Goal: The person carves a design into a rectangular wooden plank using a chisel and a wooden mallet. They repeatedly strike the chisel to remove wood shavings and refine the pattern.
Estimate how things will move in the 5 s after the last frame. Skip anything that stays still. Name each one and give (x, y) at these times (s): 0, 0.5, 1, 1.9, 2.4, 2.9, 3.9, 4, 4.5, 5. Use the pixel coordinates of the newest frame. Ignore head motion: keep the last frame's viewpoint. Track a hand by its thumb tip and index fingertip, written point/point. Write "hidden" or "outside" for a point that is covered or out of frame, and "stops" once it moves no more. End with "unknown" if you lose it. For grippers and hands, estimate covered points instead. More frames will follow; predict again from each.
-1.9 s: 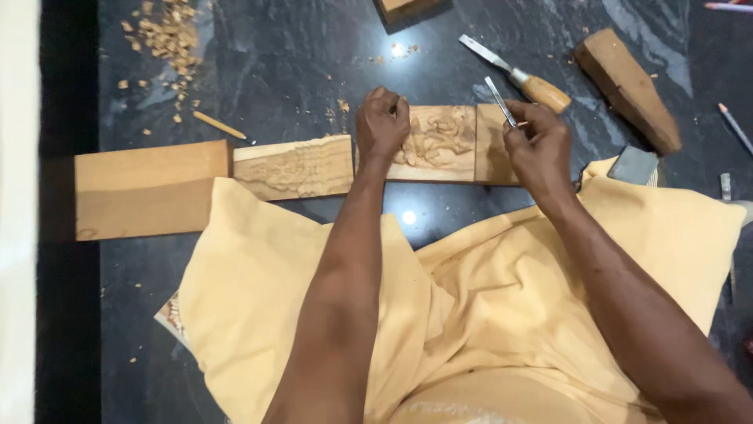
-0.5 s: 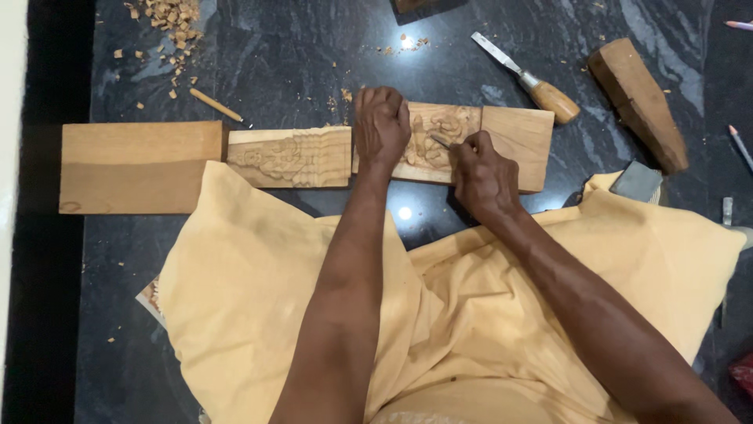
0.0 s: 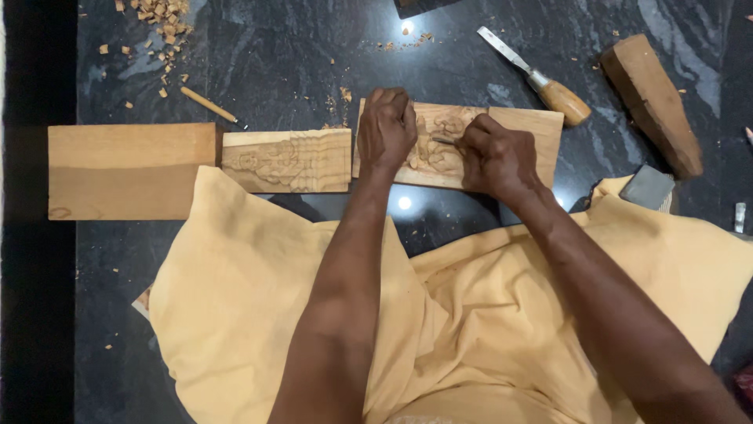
small metal carving chisel: (452, 140) (468, 132) (448, 147) (461, 159) (450, 158) (452, 148) (457, 160) (449, 162) (439, 165) (433, 163)
wooden plank with deep relief carving: (459, 147) (455, 153) (458, 153) (458, 163) (459, 151) stops
right hand: (462, 145)/(459, 145) (477, 141)/(477, 139) (461, 160)/(457, 148) (480, 164)/(473, 156) (463, 169)/(460, 161) (466, 155)/(461, 149) (468, 171)/(466, 162) (455, 173)/(454, 166) (447, 177)/(446, 175) (431, 189)/(433, 179)

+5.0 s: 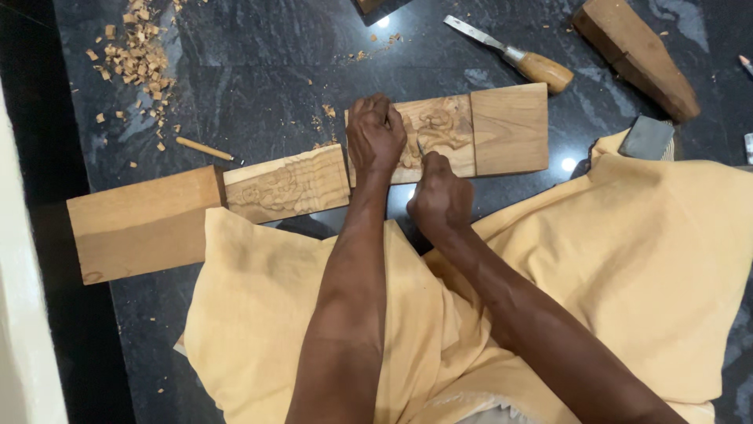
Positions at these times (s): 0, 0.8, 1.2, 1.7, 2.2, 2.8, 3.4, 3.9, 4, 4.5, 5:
small metal carving chisel: (422, 153) (449, 150) (425, 153) (424, 152) (430, 142) (429, 146) (464, 141) (437, 156) (434, 158) (433, 159) (427, 159)
right hand: (426, 179)/(425, 169) (455, 170)/(445, 144) (435, 173)/(423, 148) (433, 165)/(423, 148) (430, 164)/(428, 136) (435, 162)/(429, 145) (473, 156)/(463, 139) (454, 165)/(441, 157) (449, 164)/(438, 159) (447, 162)/(440, 163) (441, 164)/(429, 161)

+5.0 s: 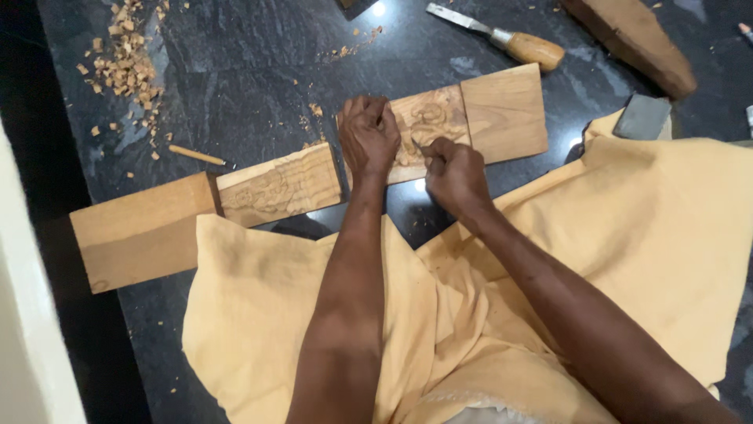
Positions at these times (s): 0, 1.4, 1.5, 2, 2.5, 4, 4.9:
small metal carving chisel: (424, 150) (420, 153) (421, 150) (418, 150) (419, 149) (412, 135) (427, 118)
wooden plank with deep relief carving: (445, 127) (440, 125) (438, 124) (438, 125) (436, 123) (437, 115) (437, 111)
left hand: (386, 106)/(387, 100) (379, 105)/(382, 101) (378, 104)/(381, 100) (378, 106)/(380, 100) (376, 103)/(378, 98) (377, 94)/(379, 88) (377, 89)/(379, 81)
right hand: (438, 154)/(426, 151) (438, 159)/(423, 153) (443, 155)/(427, 150) (431, 153)/(423, 152) (438, 158)/(423, 153) (420, 140)/(414, 134) (431, 140)/(423, 121)

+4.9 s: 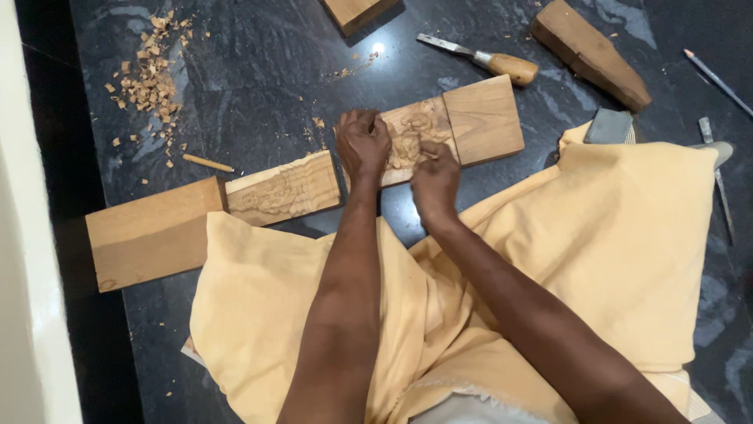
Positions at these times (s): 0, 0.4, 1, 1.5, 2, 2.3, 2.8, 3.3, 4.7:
small metal carving chisel: (421, 144) (446, 135) (444, 143) (444, 141) (438, 136) (445, 139) (442, 139) (440, 123) (443, 140)
wooden plank with deep relief carving: (431, 138) (434, 134) (443, 141) (447, 140) stops
left hand: (376, 117)/(377, 111) (383, 111)/(385, 108) (394, 114)/(395, 112) (397, 110)/(398, 112) (394, 109)/(396, 111) (390, 106)/(393, 108) (392, 108)/(396, 109) (389, 109)/(392, 111) (394, 108)/(398, 108)
right hand: (425, 164)/(418, 146) (462, 145)/(452, 135) (462, 144)/(449, 137) (462, 150)/(453, 146) (454, 139)/(444, 137) (465, 142)/(452, 137) (458, 139)/(451, 138) (459, 126)/(448, 120) (461, 140)/(454, 137)

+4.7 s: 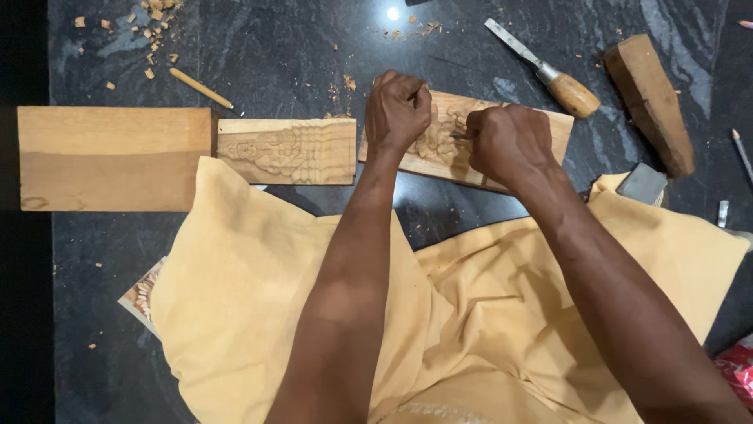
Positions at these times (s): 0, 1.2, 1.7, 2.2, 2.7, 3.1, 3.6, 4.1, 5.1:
small metal carving chisel: (461, 137) (483, 142) (462, 139) (461, 142) (456, 140) (467, 139) (457, 141) (459, 140) (464, 135)
left hand: (420, 87)/(423, 88) (421, 90)/(420, 99) (420, 88)/(420, 99) (420, 90)/(419, 100) (416, 96)/(413, 106) (414, 87)/(412, 97) stops
right hand: (480, 143)/(473, 137) (501, 161)/(490, 148) (478, 148)/(474, 142) (477, 148)/(472, 142) (478, 148)/(464, 146) (492, 146)/(478, 138) (474, 138)/(468, 134) (479, 149)/(471, 142) (487, 147)/(478, 138)

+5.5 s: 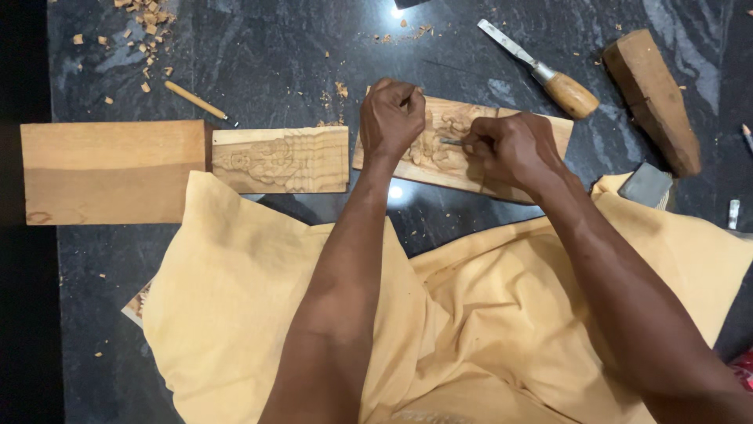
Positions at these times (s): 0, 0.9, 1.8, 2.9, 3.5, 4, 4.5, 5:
small metal carving chisel: (456, 141) (461, 142) (496, 119) (455, 146) (462, 143) (452, 145) (536, 120) (518, 110)
wooden plank with deep relief carving: (462, 146) (462, 145) (461, 144) (465, 149) (468, 148) (463, 145) (448, 121) (437, 102)
left hand: (415, 90)/(414, 99) (415, 90)/(417, 95) (417, 90)/(416, 97) (420, 93)/(419, 99) (422, 92)/(421, 100) (420, 88)/(418, 94) (400, 81)/(389, 53) (371, 151)/(390, 51)
right hand: (476, 147)/(473, 143) (478, 147)/(474, 143) (506, 125)/(499, 120) (471, 146)/(467, 140) (481, 141)/(478, 137) (468, 137)/(468, 133) (518, 135)/(542, 140) (496, 122)/(537, 122)

